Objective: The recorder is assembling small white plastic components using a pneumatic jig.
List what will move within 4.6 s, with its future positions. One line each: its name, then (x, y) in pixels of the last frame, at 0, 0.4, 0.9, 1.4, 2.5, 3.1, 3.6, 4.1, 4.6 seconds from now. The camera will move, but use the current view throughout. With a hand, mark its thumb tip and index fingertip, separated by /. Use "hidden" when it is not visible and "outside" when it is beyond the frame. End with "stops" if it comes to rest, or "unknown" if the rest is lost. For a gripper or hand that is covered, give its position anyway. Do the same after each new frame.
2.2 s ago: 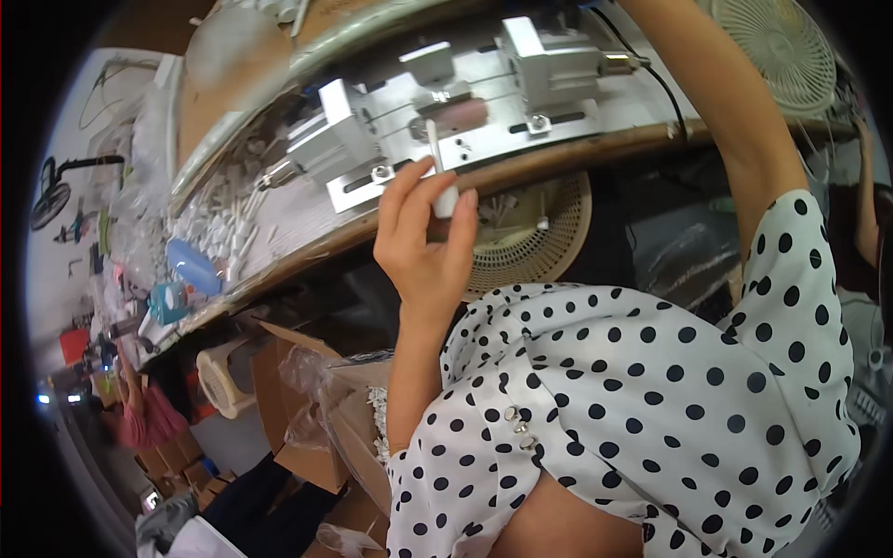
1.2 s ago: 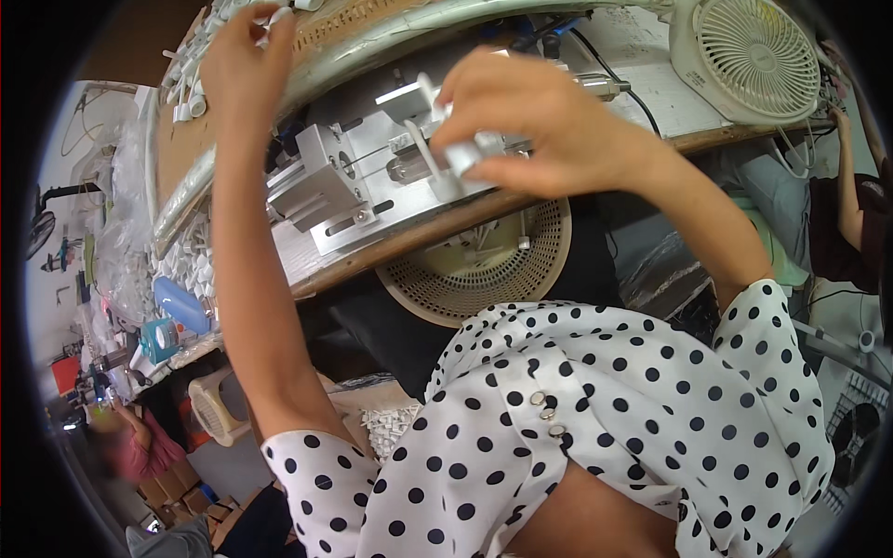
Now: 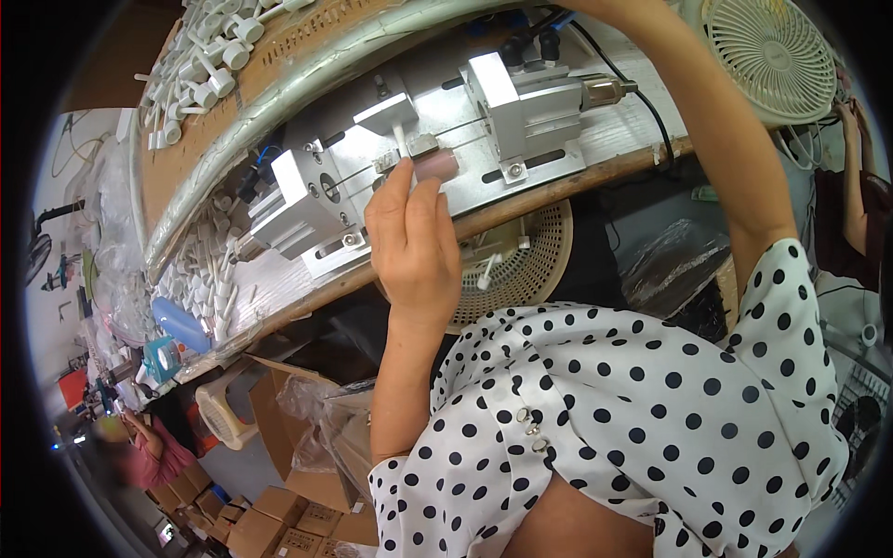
white plastic cap with stem: hidden (484, 81) (406, 143) hidden hidden hidden hidden hidden hidden
white plastic cap with stem: hidden hidden hidden hidden (211, 93) (403, 141) hidden hidden hidden
white plastic cap with stem: hidden hidden hidden hidden (297, 22) (298, 51) (423, 156) (399, 131) hidden
white plastic cap with stem: hidden hidden hidden hidden hidden hidden hidden (184, 154) (405, 137)
left hand: (436, 200)/(431, 179) (434, 197)/(411, 156) (247, 45)/(233, 42) (397, 202)/(381, 178) (213, 113)/(206, 92) (446, 194)/(429, 165) (346, 172)/(334, 140) (205, 167)/(195, 150) (450, 190)/(430, 161)
right hand: outside (489, 122)/(467, 74) (430, 207)/(435, 189) (291, 4)/outside (426, 217)/(431, 185) (276, 50)/(296, 26) (426, 183)/(411, 136) (429, 192)/(412, 168) outside

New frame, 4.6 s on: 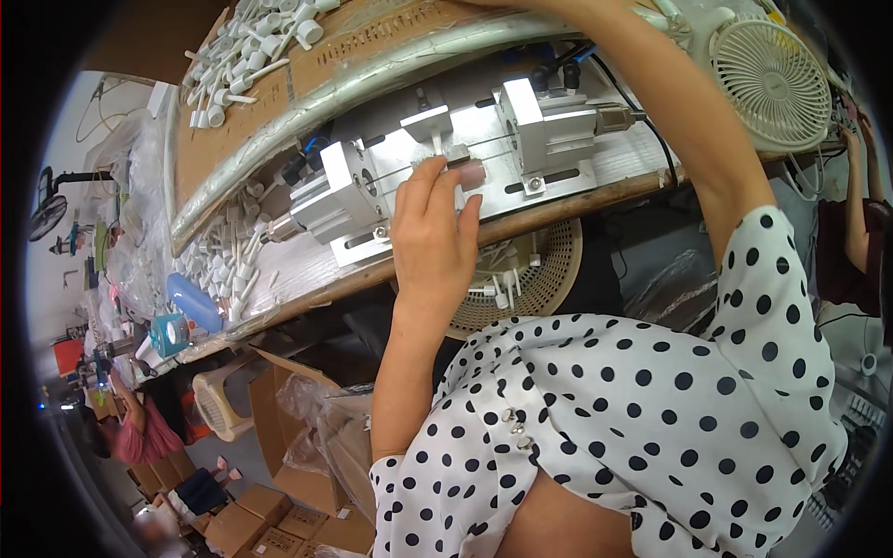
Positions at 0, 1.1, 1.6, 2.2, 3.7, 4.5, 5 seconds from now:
white plastic cap with stem: hidden (361, 140) (435, 148) hidden hidden hidden hidden
white plastic cap with stem: hidden hidden (433, 21) (448, 151) hidden hidden hidden
white plastic cap with stem: hidden hidden hidden hidden outside (440, 167) hidden
white plastic cap with stem: hidden hidden hidden hidden hidden (290, 71) (436, 148)
left hand: (473, 198)/(458, 170) (374, 169)/(352, 151) (471, 204)/(459, 173) (324, 27)/(309, 23) (471, 200)/(460, 176) (310, 71)/(292, 62) (466, 194)/(459, 173)
right hand: outside outside (430, 10)/(434, 1) (469, 237)/(472, 193) (485, 4)/outside (440, 189)/(443, 148) outside

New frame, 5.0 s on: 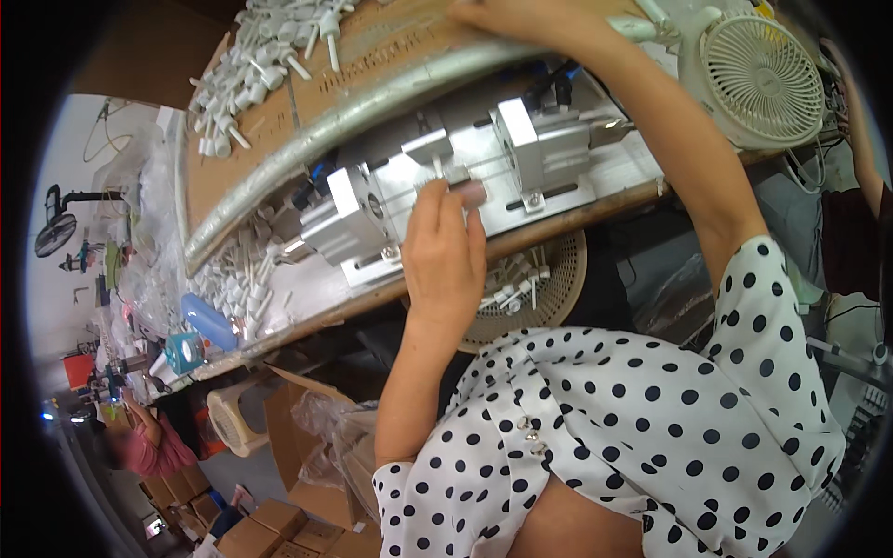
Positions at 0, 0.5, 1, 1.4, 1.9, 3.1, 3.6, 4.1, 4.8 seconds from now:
white plastic cap with stem: hidden (437, 175) (467, 227) hidden hidden hidden hidden hidden hidden
white plastic cap with stem: (329, 31) (332, 30) (348, 158) (438, 174) hidden hidden hidden hidden hidden
white plastic cap with stem: hidden hidden hidden hidden hidden (440, 168) (456, 276) hidden hidden
left hand: (469, 214)/(461, 194) (315, 47)/(334, 29) (367, 175)/(350, 160) (468, 231)/(455, 200) (460, 146)/(443, 124) (475, 217)/(465, 194) (477, 282)/(461, 264) (312, 256)/(271, 232) (206, 79)/(213, 75)
right hand: (461, 7)/outside (462, 242)/(465, 218) outside outside (495, 28)/(481, 7) (438, 17)/(435, 3) (474, 224)/(461, 211) (480, 252)/(475, 233) outside

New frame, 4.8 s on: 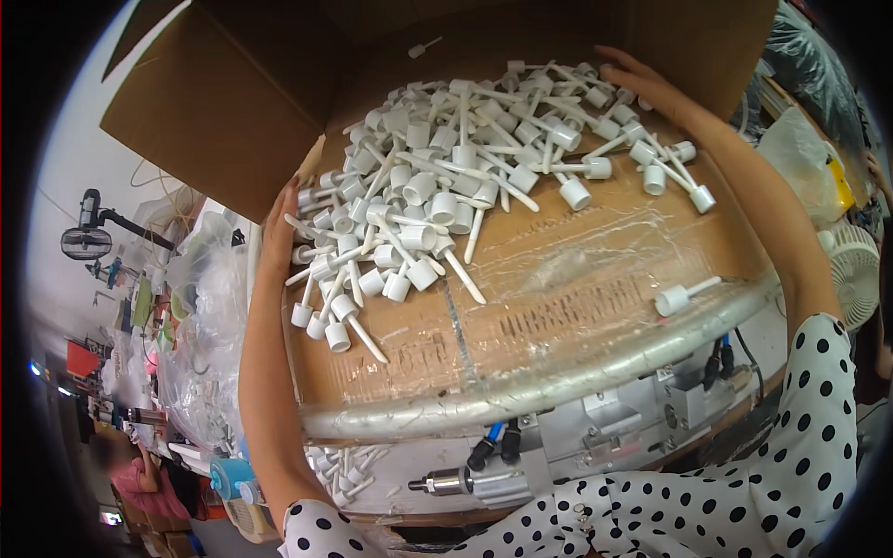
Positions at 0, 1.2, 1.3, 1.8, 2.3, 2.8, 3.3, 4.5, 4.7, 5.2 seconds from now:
pile of white plastic parts: (440, 167) (465, 222) (456, 231) (452, 230) (431, 256) (474, 252) stops
left hand: (289, 189)/(294, 181) (316, 224)/(314, 219) (317, 223)/(315, 218) (311, 216)/(311, 215) (310, 207)/(307, 198) (331, 225)/(332, 219) (331, 232)/(332, 223) (317, 174)/(318, 171) (313, 260)/(309, 244) unknown
right hand: (605, 78)/(596, 61) (398, 69)/(400, 62) (394, 78)/(394, 72) (404, 125)/(404, 119) (333, 207)/(332, 202) (391, 61)/(397, 48) (420, 55)/(431, 38) (554, 92)/(538, 71) (653, 205)/(646, 187) (614, 284)/(624, 246)

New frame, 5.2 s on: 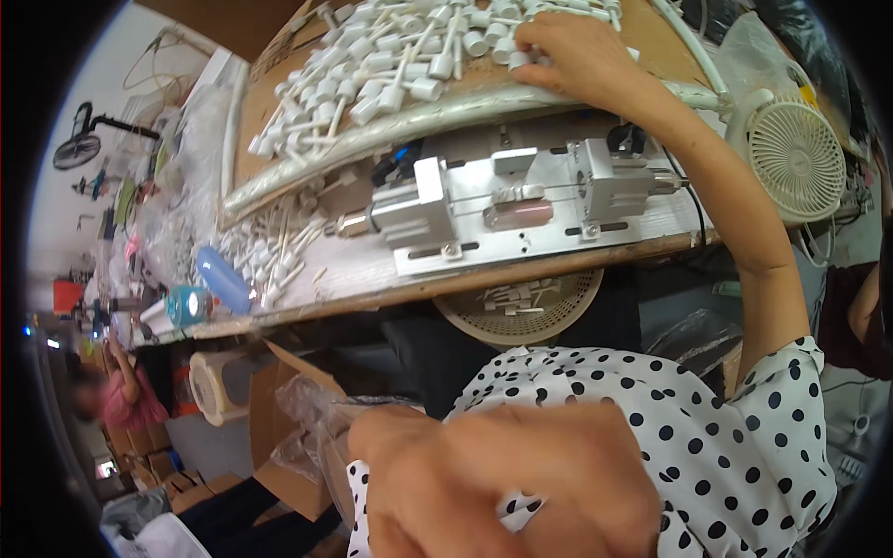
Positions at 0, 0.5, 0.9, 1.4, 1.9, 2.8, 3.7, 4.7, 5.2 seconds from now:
white plastic cap with stem: (520, 60) hidden hidden hidden hidden (508, 184) hidden hidden hidden
white plastic cap with stem: hidden hidden hidden hidden hidden hidden (534, 54) (522, 270) hidden
white plastic cap with stem: hidden hidden hidden hidden hidden hidden hidden (493, 247) (506, 185)
left hand: outside outside outside outside outside (485, 353)/(487, 335) (446, 67)/(447, 53) (500, 261)/(495, 235) (533, 236)/(527, 213)
right hand: (520, 72)/(531, 49) (522, 62)/(537, 53) (587, 23)/(580, 26) (621, 3)/(612, 5) (603, 35)/(588, 31) (522, 241)/(524, 234) (530, 79)/(551, 62) (555, 55)/(569, 47) (610, 43)/(596, 54)

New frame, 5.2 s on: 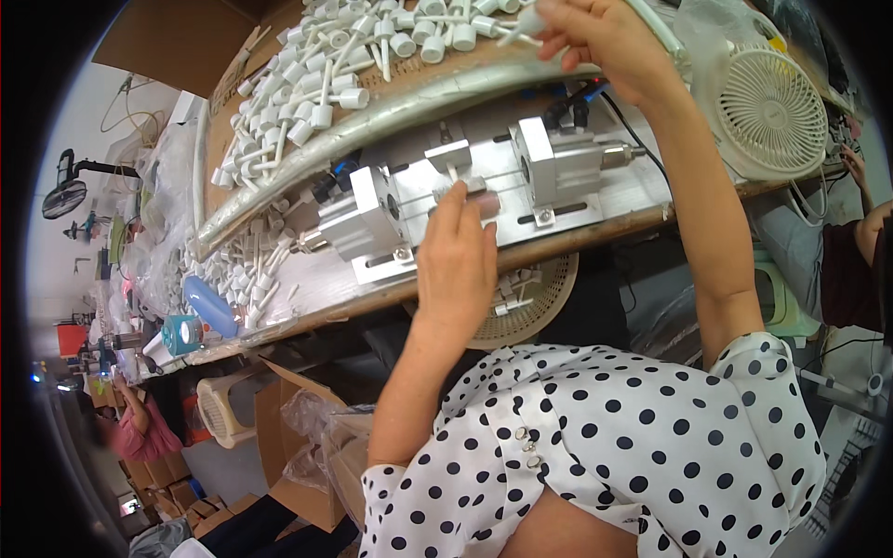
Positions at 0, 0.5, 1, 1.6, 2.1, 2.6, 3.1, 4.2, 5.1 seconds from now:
white plastic cap with stem: (527, 24) (457, 183) (473, 228) hidden hidden hidden hidden hidden hidden
white plastic cap with stem: hidden (323, 105) (338, 155) (455, 178) (495, 284) hidden hidden hidden hidden
white plastic cap with stem: hidden hidden hidden (557, 29) (457, 180) (470, 227) hidden hidden hidden
white plastic cap with stem: hidden hidden hidden hidden (351, 86) (357, 185) (454, 174) hidden hidden
left hand: (489, 227)/(479, 204) (327, 107)/(320, 99) (346, 169)/(329, 152) (484, 225)/(475, 200) (372, 80)/(340, 78) (371, 192)/(356, 168) (482, 227)/(475, 204) (466, 247)/(473, 217) (302, 130)/(293, 114)
right hand: (536, 7)/(526, 23) (476, 236)/(481, 222) (473, 57)/(471, 43) (540, 37)/(526, 25) (473, 242)/(461, 225) (451, 172)/(438, 140) (500, 44)/(498, 35) (550, 20)/(554, 16) (470, 234)/(471, 216)

